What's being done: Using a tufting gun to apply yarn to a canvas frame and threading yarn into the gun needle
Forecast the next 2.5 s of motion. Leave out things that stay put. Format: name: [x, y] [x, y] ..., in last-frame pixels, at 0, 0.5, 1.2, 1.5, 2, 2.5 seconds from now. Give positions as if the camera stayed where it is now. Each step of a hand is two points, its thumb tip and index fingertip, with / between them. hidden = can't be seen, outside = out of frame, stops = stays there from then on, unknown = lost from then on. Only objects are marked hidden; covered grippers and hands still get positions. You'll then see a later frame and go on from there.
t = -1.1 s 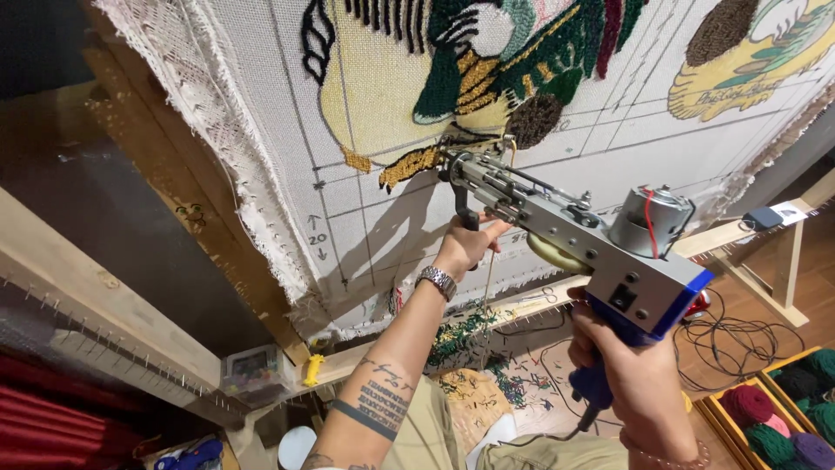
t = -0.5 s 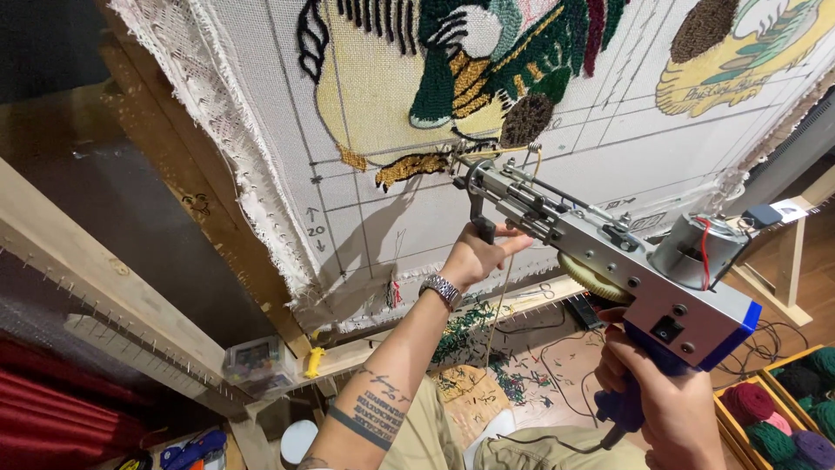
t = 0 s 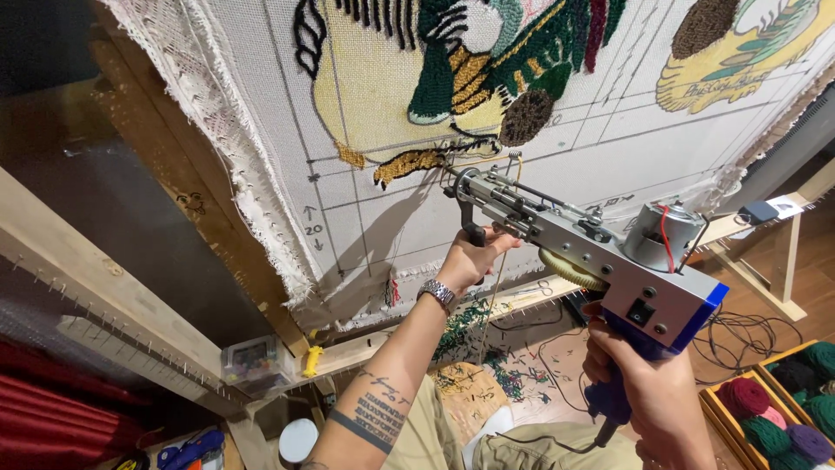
silver and blue tufting gun: [603, 262] [597, 257] [540, 228] [534, 223] [540, 217] [606, 250]
left hand: [516, 237]/[518, 243] [512, 237]/[510, 238] [484, 206]/[476, 203] [480, 202]/[469, 200] [481, 195]/[481, 197] [510, 236]/[511, 238]
right hand: [594, 327]/[583, 309] [586, 318]/[574, 306] [519, 283]/[523, 268] [511, 269]/[516, 269] [521, 270]/[524, 254] [600, 311]/[603, 305]

